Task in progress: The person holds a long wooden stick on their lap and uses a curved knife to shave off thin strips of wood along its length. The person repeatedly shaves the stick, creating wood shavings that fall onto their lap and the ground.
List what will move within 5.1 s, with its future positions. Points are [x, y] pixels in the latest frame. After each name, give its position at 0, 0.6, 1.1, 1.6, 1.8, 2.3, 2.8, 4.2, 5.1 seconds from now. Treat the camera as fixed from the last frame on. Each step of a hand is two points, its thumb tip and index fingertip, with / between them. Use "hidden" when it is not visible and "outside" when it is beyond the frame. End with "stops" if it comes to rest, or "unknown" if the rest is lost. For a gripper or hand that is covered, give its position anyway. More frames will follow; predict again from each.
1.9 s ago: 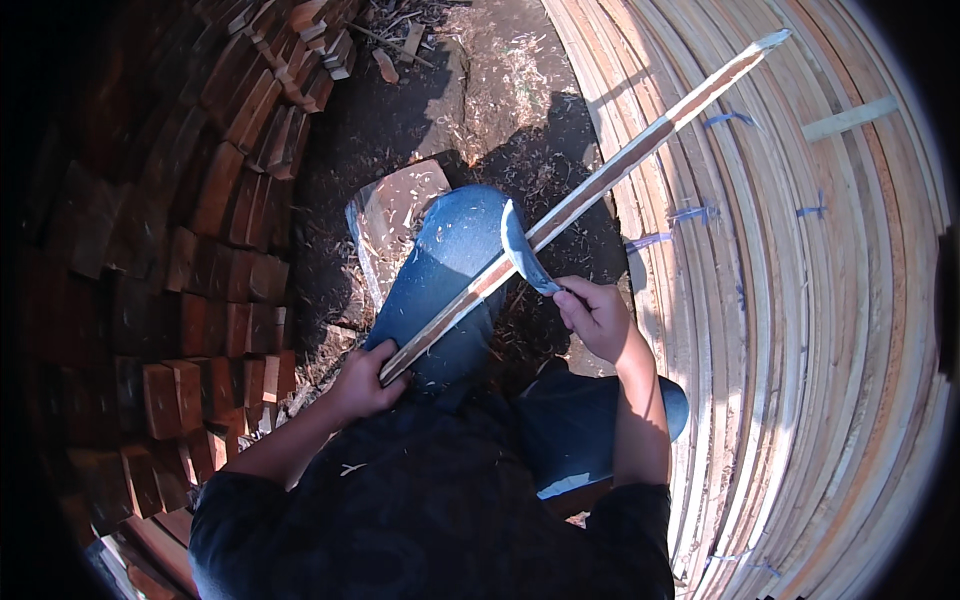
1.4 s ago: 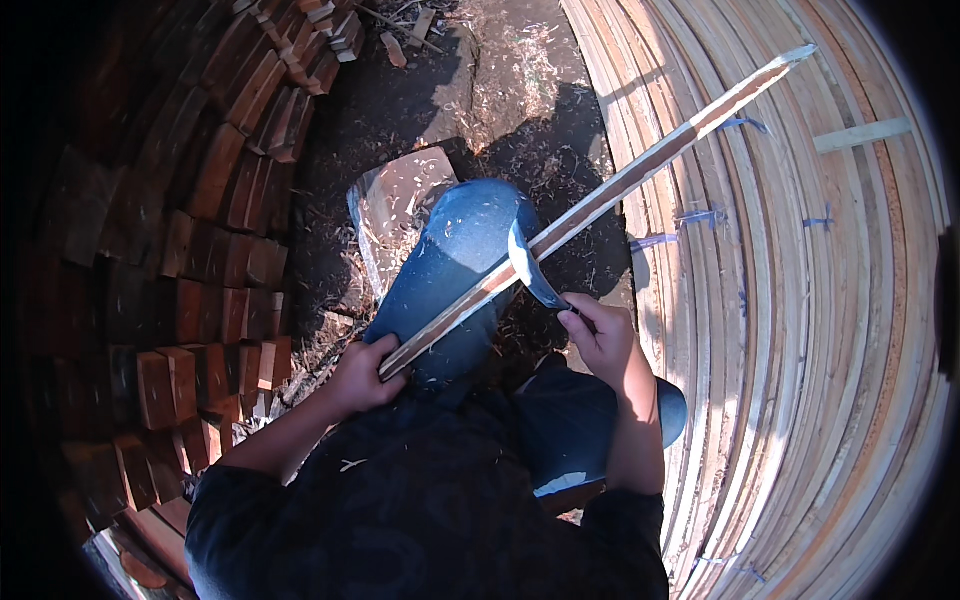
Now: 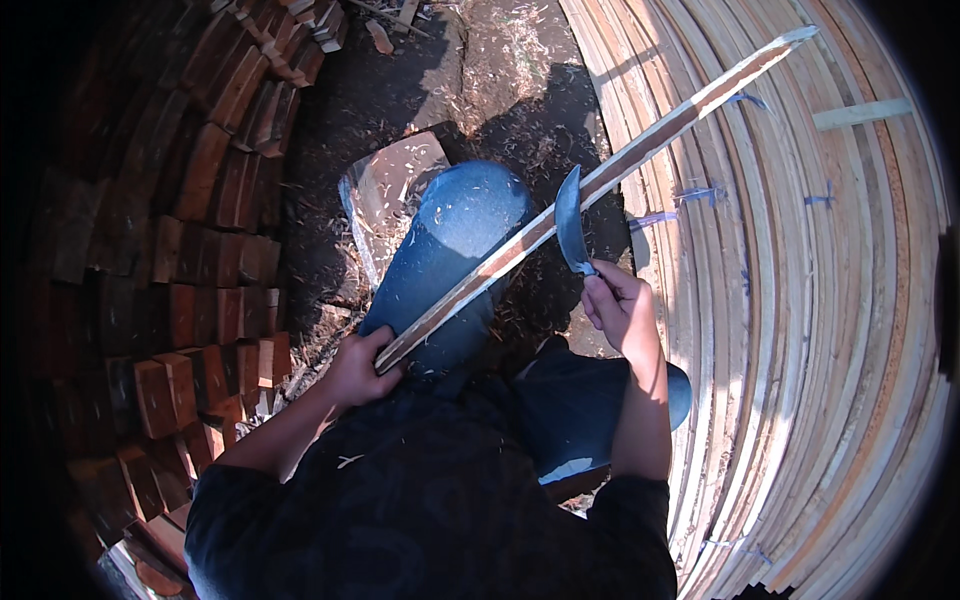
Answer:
curved knife: [570, 232] [565, 234] [589, 213] [587, 242] [524, 269] [541, 258] [525, 270] [609, 205] [603, 203]
right hand: [584, 279]/[577, 265] [581, 282]/[572, 269] [574, 271]/[565, 250] [594, 268]/[599, 252] [543, 289]/[560, 274] [551, 285]/[576, 304] [542, 290]/[574, 303] [598, 241]/[624, 262] [615, 226]/[640, 244]

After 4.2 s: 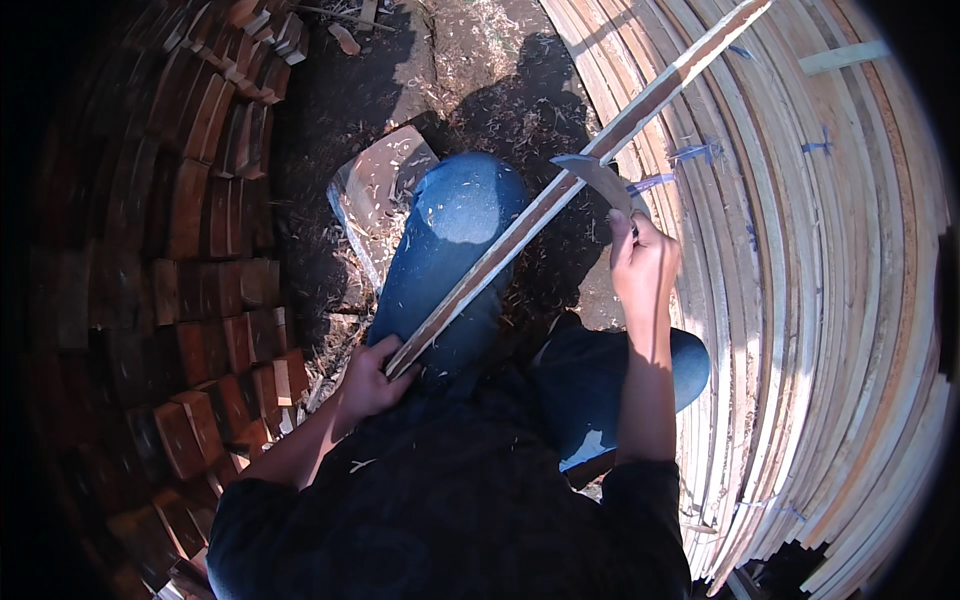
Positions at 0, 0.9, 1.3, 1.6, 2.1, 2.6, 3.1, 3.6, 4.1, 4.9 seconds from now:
long wooden stick: [571, 180] [580, 177] [580, 170] [568, 175] [579, 169] [581, 181] [568, 171] [554, 171] [546, 172] [527, 178]
curved knife: [605, 180] [598, 178] [550, 218] [547, 211] [570, 208] [638, 177] [625, 163] [601, 164] [534, 213] [620, 157]
right hand: [597, 219]/[627, 237] [613, 201]/[641, 217] [563, 239]/[593, 256] [567, 230]/[605, 242] [582, 232]/[607, 250] [648, 202]/[672, 220] [633, 192]/[660, 214] [600, 204]/[635, 229] [564, 232]/[614, 234] [634, 183]/[674, 205]

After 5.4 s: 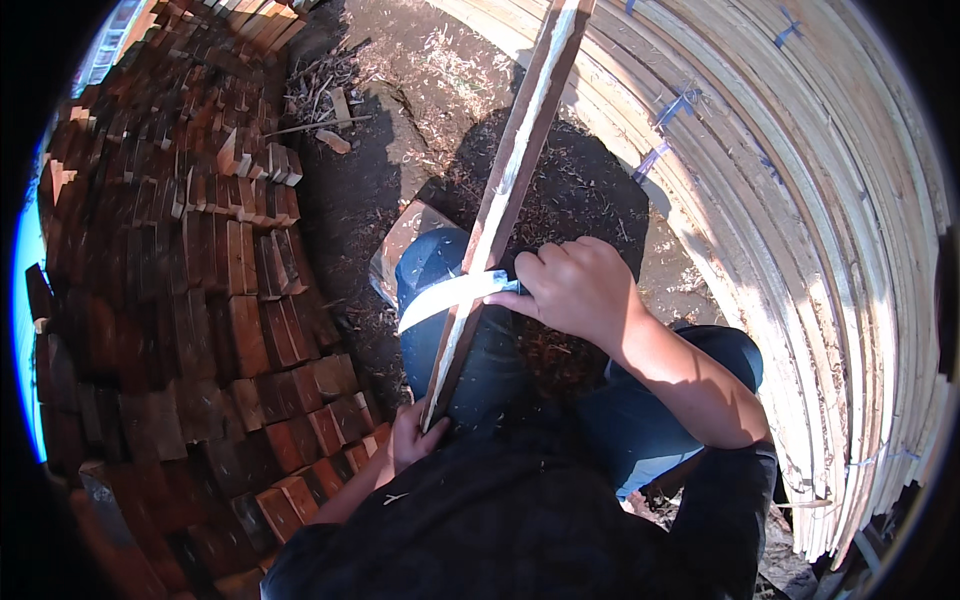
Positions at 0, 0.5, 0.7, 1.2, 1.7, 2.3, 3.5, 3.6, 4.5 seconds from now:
long wooden stick: [501, 206] [495, 214] [495, 213] [481, 228] [513, 193] [512, 193] [533, 200] [532, 208] [499, 221]
curved knife: [463, 288] [538, 148] [460, 304] [491, 185] [500, 214] [492, 276] [471, 296] [566, 148] [482, 270]
right hand: [501, 291]/[549, 270] [550, 189]/[607, 187] [491, 312]/[539, 292] [530, 220]/[582, 209] [532, 231]/[588, 224] [521, 287]/[570, 268] [500, 299]/[558, 276] [563, 192]/[621, 199] [533, 232]/[596, 229]

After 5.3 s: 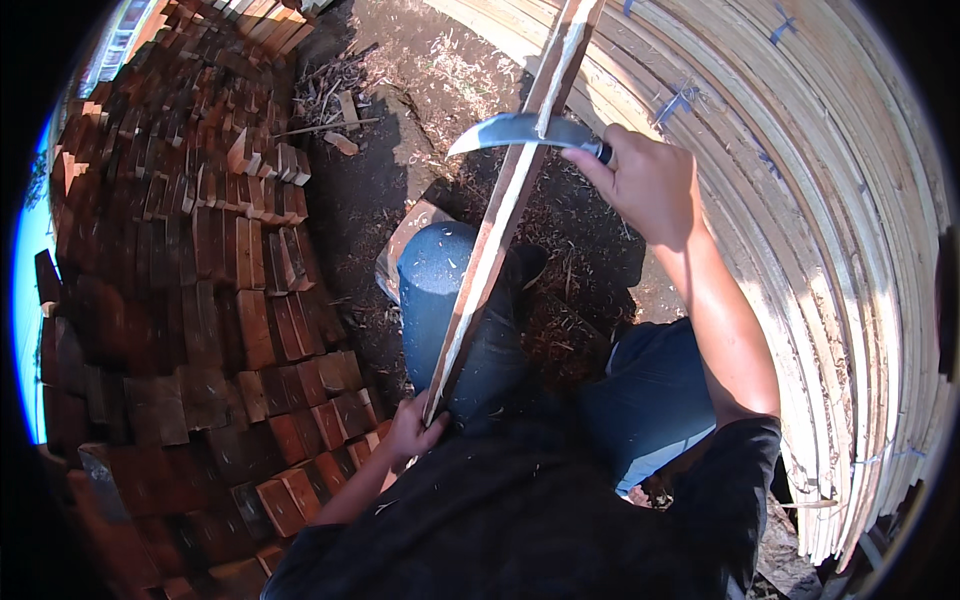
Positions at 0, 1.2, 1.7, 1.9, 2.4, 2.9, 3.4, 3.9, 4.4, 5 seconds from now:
long wooden stick: [506, 202] [508, 184] [510, 192] [523, 192] [524, 185] [558, 150] [577, 153] [570, 213] [544, 236] [526, 257]
curved knife: [533, 130] [515, 192] [551, 95] [564, 92] [547, 126] [661, 96] [696, 107] [713, 128] [703, 147] [707, 161]
left hand: [447, 414]/[445, 400] [441, 418]/[441, 408] [442, 425]/[446, 406] [445, 422]/[448, 405] [441, 420]/[443, 408] [449, 416]/[449, 405] [455, 420]/[453, 410] [436, 416]/[444, 434] [486, 402]/[483, 395] [453, 407]/[439, 402]
right hand: [562, 160]/[613, 163] [562, 199]/[602, 174] [585, 134]/[629, 130] [600, 120]/[645, 116] [598, 152]/[633, 144] [682, 136]/[701, 117] [707, 142]/[714, 141] [720, 163]/[724, 163] [705, 196]/[708, 187] [700, 210]/[708, 203]

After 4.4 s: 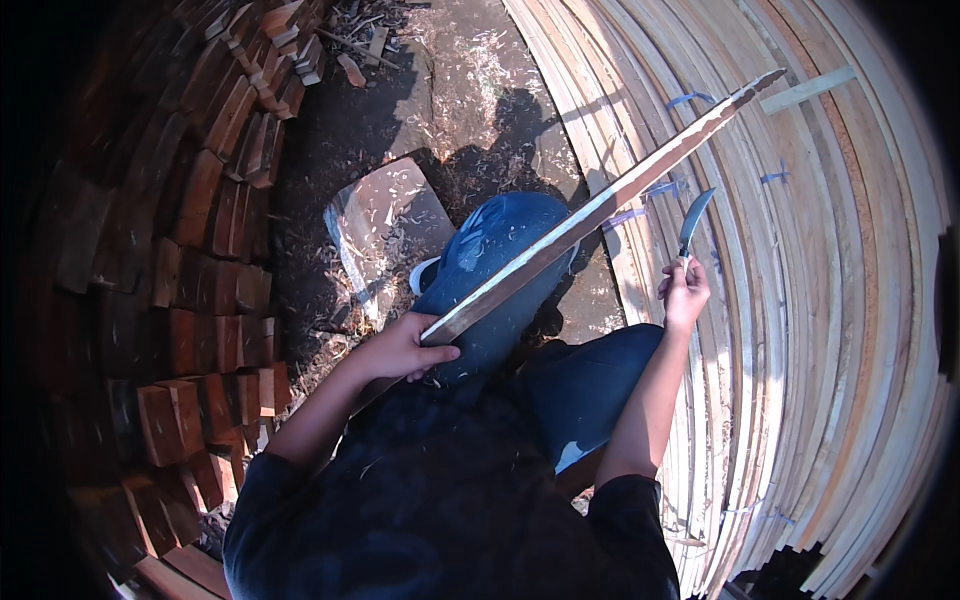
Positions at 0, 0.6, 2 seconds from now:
long wooden stick: [570, 232] [545, 242] [522, 273]
curved knife: [690, 228] [692, 238] [512, 297]
left hand: [457, 358]/[448, 352] [420, 354]/[397, 347] [461, 347]/[435, 330]
right hand: [676, 260]/[680, 256] [672, 268]/[678, 266] [528, 321]/[555, 335]

